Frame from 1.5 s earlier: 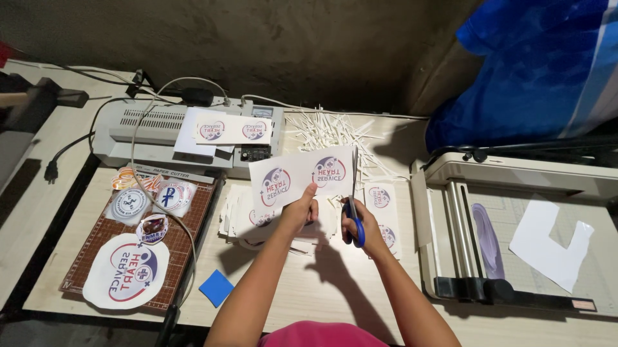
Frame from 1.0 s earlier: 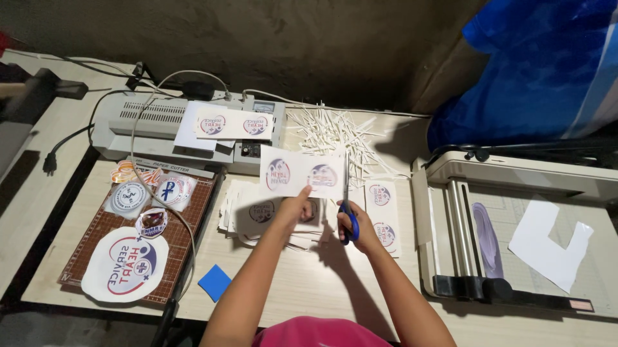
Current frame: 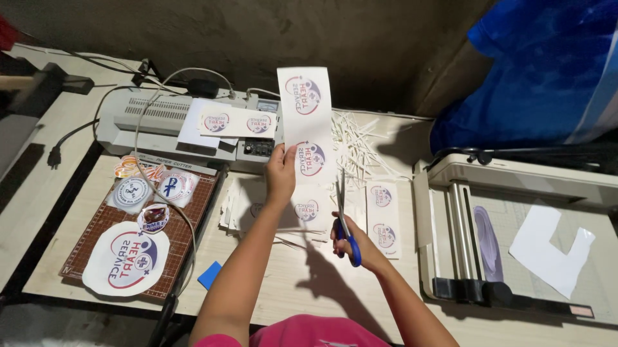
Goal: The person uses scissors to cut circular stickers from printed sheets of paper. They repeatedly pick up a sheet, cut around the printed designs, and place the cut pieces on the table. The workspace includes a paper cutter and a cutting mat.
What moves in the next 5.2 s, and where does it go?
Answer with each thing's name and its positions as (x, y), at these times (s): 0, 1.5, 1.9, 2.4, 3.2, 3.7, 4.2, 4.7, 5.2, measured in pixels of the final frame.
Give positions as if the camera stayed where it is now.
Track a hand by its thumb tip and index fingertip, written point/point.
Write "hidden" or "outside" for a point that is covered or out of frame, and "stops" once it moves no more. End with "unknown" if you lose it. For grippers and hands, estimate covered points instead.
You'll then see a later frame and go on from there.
blue-handled scissors: (343, 222) (342, 215) (344, 214) (350, 214) (357, 215) (362, 207) (362, 200) (357, 194) (354, 196)
paper sheet with two heart logos: (307, 125) (314, 125) (320, 130) (328, 140) (336, 149) (341, 161) (341, 168) (337, 173) (332, 179)
left hand: (295, 147)/(296, 153) (299, 150)/(295, 164) (303, 155)/(302, 164) (311, 164)/(312, 174) (317, 172)/(319, 176) (321, 180)/(325, 184) (322, 185)/(326, 182) (321, 186)/(322, 185) (320, 191)/(322, 189)
right hand: (333, 244)/(332, 214) (332, 231)/(330, 215) (334, 229)/(330, 209) (336, 220)/(336, 207) (338, 214)/(339, 201) (339, 207)/(342, 191) (345, 198)/(348, 180) (344, 188)/(347, 172) (340, 184)/(342, 171)

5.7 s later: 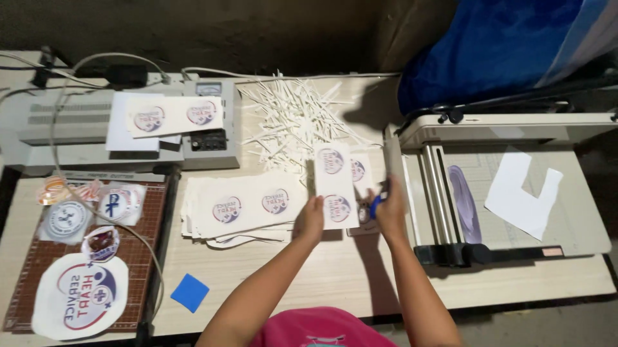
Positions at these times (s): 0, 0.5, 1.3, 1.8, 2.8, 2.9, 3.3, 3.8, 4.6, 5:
blue-handled scissors: (380, 195) (401, 185) (366, 197) (348, 178) (285, 174) (290, 175) (289, 176) (292, 178) (345, 162) (340, 179)
paper sheet with two heart logos: (335, 186) (357, 190) (361, 186) (352, 201) stops
paper sheet with two heart logos: (251, 204) (251, 204) (251, 204) (251, 204) (251, 204) (251, 204) (245, 207) (251, 208) (278, 166) (270, 177)
left hand: (320, 197)/(319, 197) (345, 208)/(341, 199) (347, 208)/(340, 195) (316, 199)/(315, 187) (226, 216)/(195, 201) (225, 215)/(195, 201) (224, 214)/(194, 198) (214, 208)/(203, 198) (240, 213)/(255, 201) (274, 190)/(282, 190)
right hand: (369, 190)/(391, 174) (401, 202)/(405, 183) (368, 215)/(373, 194) (338, 189)/(348, 171) (279, 190)/(288, 169) (287, 187)/(294, 168) (286, 191)/(292, 170) (292, 190)/(294, 170) (324, 180)/(336, 159) (324, 197)/(331, 177)

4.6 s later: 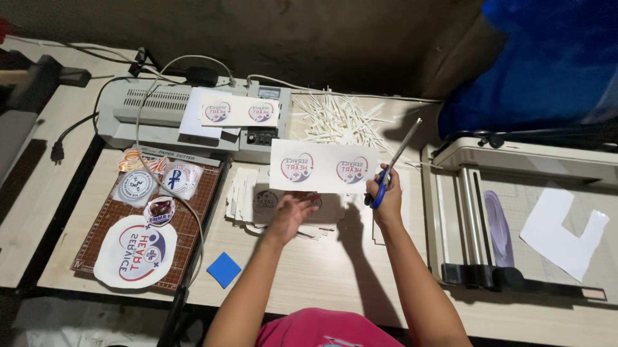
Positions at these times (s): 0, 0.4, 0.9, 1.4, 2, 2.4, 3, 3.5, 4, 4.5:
blue-handled scissors: (389, 170) (384, 183) (365, 224) (365, 225) (365, 217) (366, 212) (366, 181) (365, 175) (343, 219) (343, 218)
paper sheet with two heart logos: (323, 168) (314, 176) (307, 174) (310, 177) (319, 181) (322, 184) (330, 206) (319, 147) (311, 135) (310, 136)
left hand: (291, 198)/(303, 192) (320, 187)/(326, 189) (313, 185)/(321, 192) (315, 187)/(325, 199) (320, 191)/(327, 201) (320, 194)/(326, 202) (314, 211)/(315, 216) (299, 172)/(301, 176) (291, 162)/(291, 169) (292, 164)/(292, 171)
right hand: (368, 183)/(381, 166) (367, 198)/(374, 182) (365, 251)/(352, 216) (354, 244)/(353, 222) (352, 230)/(354, 217) (352, 221)/(352, 209) (349, 202)/(354, 181) (347, 192)/(356, 171) (346, 245)/(329, 216) (335, 236)/(334, 220)

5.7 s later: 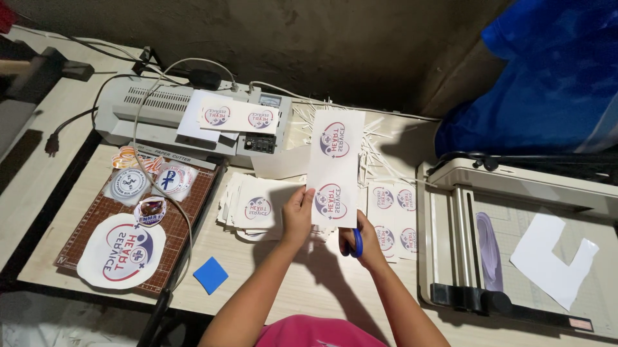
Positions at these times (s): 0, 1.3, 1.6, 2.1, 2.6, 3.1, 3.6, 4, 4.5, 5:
blue-handled scissors: (356, 229) (363, 209) (361, 209) (391, 175) (384, 180) (352, 210) (353, 209) (358, 202) (364, 202) (382, 167)
paper sheet with two heart logos: (334, 169) (340, 184) (331, 190) (326, 204) (312, 166) (299, 159) (303, 161) (310, 165) (309, 169) (336, 182)
left hand: (313, 191)/(316, 189) (318, 201)/(320, 203) (307, 200)/(310, 198) (288, 196)/(303, 201) (319, 186)/(333, 199) (307, 175)/(323, 184) (312, 177)/(327, 187) (315, 183)/(326, 194) (307, 189)/(307, 204) (321, 201)/(323, 197)
right hand: (339, 227)/(339, 214) (347, 200)/(350, 185) (358, 199)/(343, 201) (369, 190)/(379, 170) (363, 194)/(375, 174) (348, 237)/(341, 201) (341, 225)/(343, 206) (346, 218)/(346, 202) (369, 207)/(350, 204) (356, 180)/(371, 162)

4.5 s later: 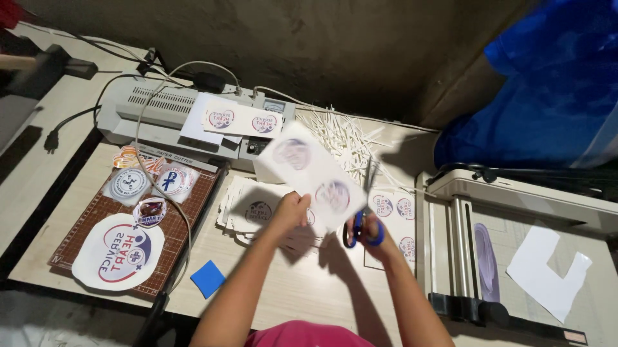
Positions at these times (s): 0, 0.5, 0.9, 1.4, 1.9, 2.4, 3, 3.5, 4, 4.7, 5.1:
blue-handled scissors: (365, 209) (384, 175) (348, 232) (343, 227) (354, 219) (364, 220) (369, 220) (372, 218) (364, 217) (395, 174) (372, 204)
paper sheet with two heart logos: (312, 175) (338, 189) (311, 134) (322, 141) (334, 153) (345, 166) (354, 180) (354, 188) (342, 191) (324, 183) (305, 177)
left hand: (309, 194)/(308, 210) (323, 207)/(324, 203) (302, 163)/(299, 166) (310, 168)/(306, 173) (321, 179)/(318, 188) (330, 191)/(332, 192) (335, 201)/(338, 199) (337, 208)/(339, 207) (325, 211)/(329, 210) (298, 202)/(305, 215) (321, 185)/(322, 197)
right hand: (370, 214)/(351, 211) (358, 187)/(373, 170) (352, 263)/(336, 227) (336, 246)/(333, 227) (340, 231)/(340, 219) (347, 223)/(347, 209) (350, 219)/(354, 203) (355, 212)/(360, 195) (351, 205)/(348, 195) (372, 180)/(385, 162) (355, 225)/(363, 193)

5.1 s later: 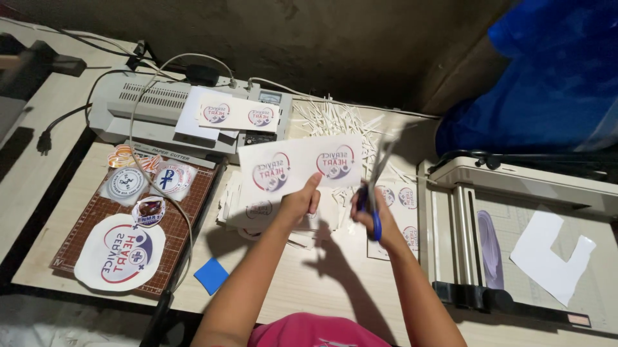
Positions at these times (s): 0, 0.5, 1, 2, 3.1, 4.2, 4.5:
blue-handled scissors: (371, 193) (354, 212) (352, 213) (364, 200) (347, 218) (364, 210) (368, 223)
paper sheet with two heart logos: (302, 168) (301, 165) (302, 167) (312, 174) (327, 131) (345, 153) (352, 167)
left hand: (318, 175)/(320, 187) (318, 170)/(318, 189) (317, 173)/(310, 203) (320, 187)/(303, 214) (310, 157)/(307, 163) (324, 175)/(327, 177) (329, 185)/(332, 188)
right hand: (354, 215)/(361, 182) (352, 239)/(342, 203) (339, 232)/(341, 210) (363, 209)/(353, 203) (346, 242)/(333, 212) (348, 220)/(347, 212) (348, 219)/(349, 198)

